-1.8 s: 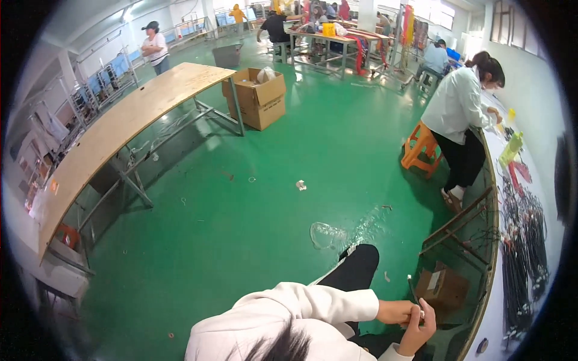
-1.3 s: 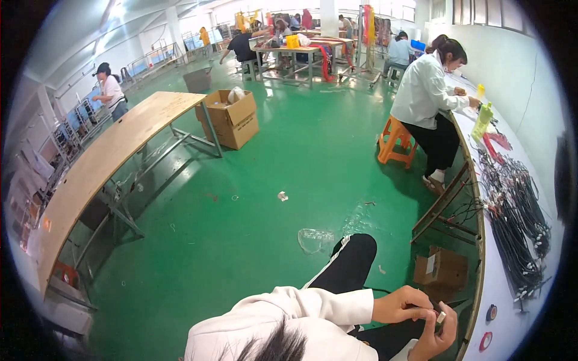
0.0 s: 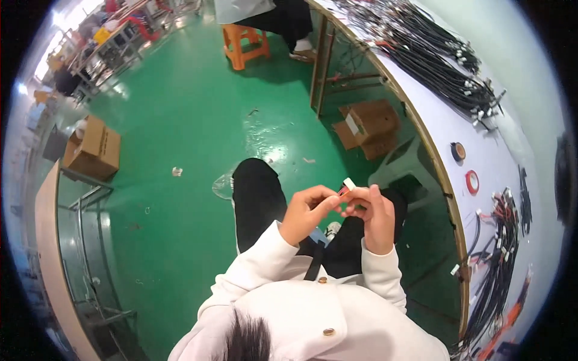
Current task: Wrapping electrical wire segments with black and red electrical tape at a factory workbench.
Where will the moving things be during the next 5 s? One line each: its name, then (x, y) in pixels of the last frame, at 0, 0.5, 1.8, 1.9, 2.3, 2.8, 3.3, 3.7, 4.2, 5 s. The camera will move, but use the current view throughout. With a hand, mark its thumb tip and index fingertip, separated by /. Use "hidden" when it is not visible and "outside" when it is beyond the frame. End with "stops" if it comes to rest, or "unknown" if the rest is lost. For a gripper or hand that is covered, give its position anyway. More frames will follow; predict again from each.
black wire harness with white connector: (340, 193) (343, 204) (349, 204) (349, 204) (345, 204) (347, 205) (342, 193) (343, 197) (341, 212) (336, 210)
black tape roll: (458, 152) (458, 152) (458, 152) (458, 152) (458, 152) (458, 152) (454, 147) (409, 173) (334, 209) (340, 221)
left hand: (336, 200)/(339, 201) (332, 201)/(347, 206) (346, 213)/(351, 214) (346, 212)/(350, 213) (338, 211)/(342, 216) (343, 212)/(346, 218) (337, 197)/(349, 204) (336, 202)/(348, 193) (332, 219)/(335, 197) (329, 214)/(329, 191)
right hand: (373, 190)/(352, 195) (358, 195)/(353, 199) (372, 201)/(361, 203) (371, 201)/(361, 203) (350, 205)/(349, 210) (444, 167)/(455, 158) (451, 153)/(450, 140) (353, 211)/(350, 216) (341, 212)/(331, 202) (341, 232)/(334, 205)

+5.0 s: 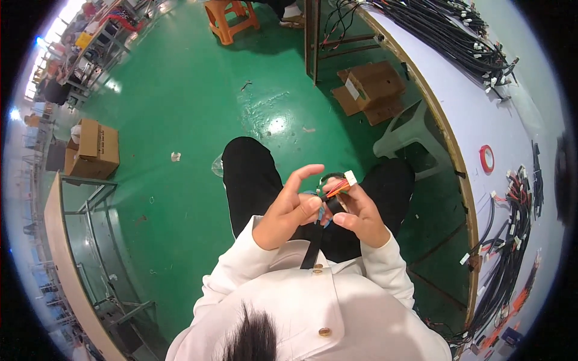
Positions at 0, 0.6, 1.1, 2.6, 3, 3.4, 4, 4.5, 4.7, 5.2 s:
black tape roll: (334, 206) (335, 207) (334, 208) hidden (327, 175) (330, 194) (335, 208) (324, 184) (326, 201) hidden
left hand: (320, 200)/(320, 171) (323, 202)/(324, 171) (321, 201)/(323, 174) (327, 190)/(325, 190) (322, 192)/(326, 208) (322, 205)/(321, 223) (312, 200)/(312, 199) (314, 200)/(313, 218) (315, 201)/(314, 222) (313, 196)/(318, 196)
right hand: (336, 220)/(327, 187) (336, 218)/(327, 186) (334, 223)/(324, 192) (368, 194)/(357, 163) (330, 203)/(332, 174) (332, 216)/(325, 178) (341, 213)/(329, 199) (328, 213)/(325, 177) (330, 215)/(319, 175) (328, 193)/(327, 189)

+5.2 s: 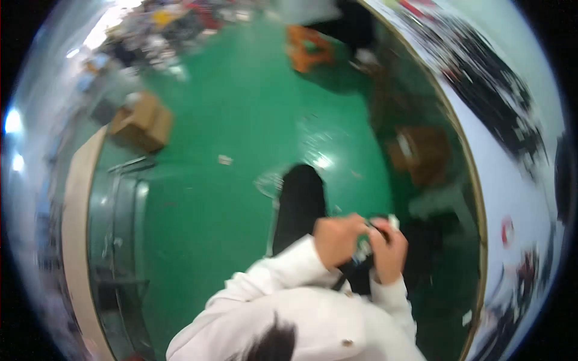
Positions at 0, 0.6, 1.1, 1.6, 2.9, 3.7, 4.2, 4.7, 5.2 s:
black wire harness with white connector: (374, 227) (352, 181) (361, 191) (386, 225) (390, 233) (396, 231) (392, 230) (399, 250) (386, 246)
red tape roll: (508, 232) (508, 232) (508, 232) (508, 232) (508, 232) (508, 232) (504, 225) (390, 239) (375, 235)
left hand: (359, 231)/(362, 233) (346, 186)/(358, 195) (357, 199)/(363, 212) (381, 228)/(385, 235) (382, 237)/(391, 232) (386, 237)/(390, 228) (386, 235)/(390, 229) (380, 257)/(384, 214) (372, 254)/(373, 212)
right hand: (373, 232)/(372, 228) (514, 186)/(515, 183) (500, 190)/(505, 191) (398, 218)/(392, 210) (411, 229)/(403, 220) (443, 236)/(448, 222) (502, 230)/(512, 218) (407, 240)/(386, 232) (378, 256)/(376, 222)

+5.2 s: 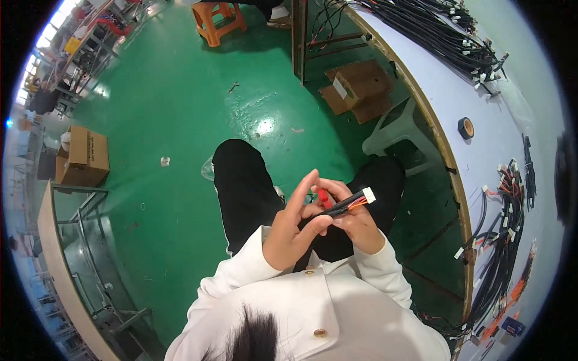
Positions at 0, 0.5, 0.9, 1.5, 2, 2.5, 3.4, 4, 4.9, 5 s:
black wire harness with white connector: (339, 208) (335, 208) (338, 212) (324, 192) (321, 188) (314, 201) (313, 201) (307, 197) (314, 198) (313, 197)
red tape roll: (323, 197) (330, 210) (328, 202) (330, 214) (328, 211) (328, 193) (326, 167) (303, 164) (311, 187) (312, 193)
left hand: (324, 221)/(311, 173) (317, 220)/(308, 174) (321, 223)/(315, 182) (308, 203)/(310, 191) (304, 201)/(308, 192) (309, 200)/(314, 191) (310, 207)/(309, 198) (299, 206)/(298, 202) (301, 211)/(303, 191) (301, 212)/(303, 194)
right hand: (333, 220)/(320, 182) (336, 228)/(321, 199) (339, 234)/(325, 206) (331, 230)/(323, 201) (345, 214)/(320, 207) (321, 208)/(326, 194) (323, 191)/(325, 180) (316, 191)/(313, 178) (324, 222)/(314, 158) (314, 222)/(301, 184)

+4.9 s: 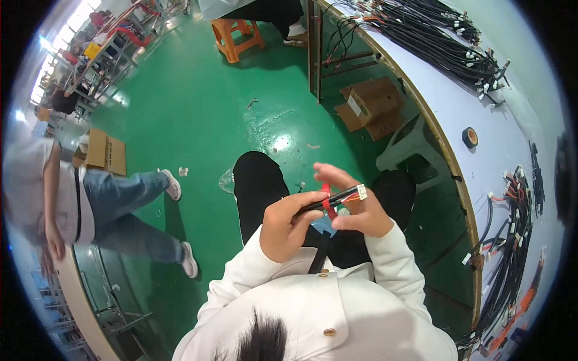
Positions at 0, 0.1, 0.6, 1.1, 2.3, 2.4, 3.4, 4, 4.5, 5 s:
black wire harness with white connector: (329, 202) (328, 202) (308, 189) (309, 176) (373, 216) (373, 217) (379, 197) (373, 190) (405, 215) (396, 206)
red tape roll: (327, 192) (328, 199) hidden hidden (487, 170) stops
left hand: (317, 214)/(320, 196) (317, 215)/(319, 198) (300, 191)/(299, 180) (312, 191)/(313, 183) (354, 186)/(360, 170) (356, 184)/(362, 170) (380, 198)/(381, 215) (368, 194)/(360, 213) (402, 218)/(395, 229) (393, 207)/(397, 210)
right hand: (337, 222)/(330, 166) (328, 223)/(317, 189) (318, 201)/(321, 204) (490, 153)/(491, 154) (507, 149)/(505, 148) (509, 147)/(506, 147) (415, 241)/(417, 241) (395, 241)/(395, 243) (417, 247)/(411, 250) (415, 253)/(419, 248)

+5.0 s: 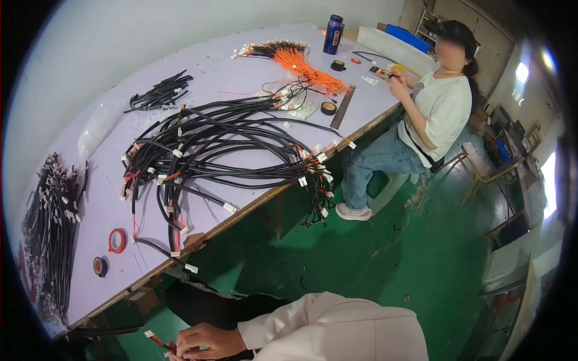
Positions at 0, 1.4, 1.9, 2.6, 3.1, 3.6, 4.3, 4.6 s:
black wire harness with white connector: (170, 349) (177, 353) (179, 355) (181, 356) (189, 348) (182, 348) stops
small white zip tie: hidden hidden hidden (186, 358) (191, 356) (195, 354) (197, 351) (201, 352)
left hand: (170, 354)/(174, 344) (178, 360)/(182, 355) outside/(179, 352) outside/(182, 354) (194, 358)/(191, 349) (187, 356)/(185, 345) (186, 354)/(187, 343) (188, 359)/(184, 348)
right hand: (187, 358)/(182, 356) outside/(190, 359) outside/(195, 358) outside/(193, 360) (209, 351)/(205, 351) (195, 352)/(192, 354) (197, 349)/(194, 352) (199, 357)/(197, 355)

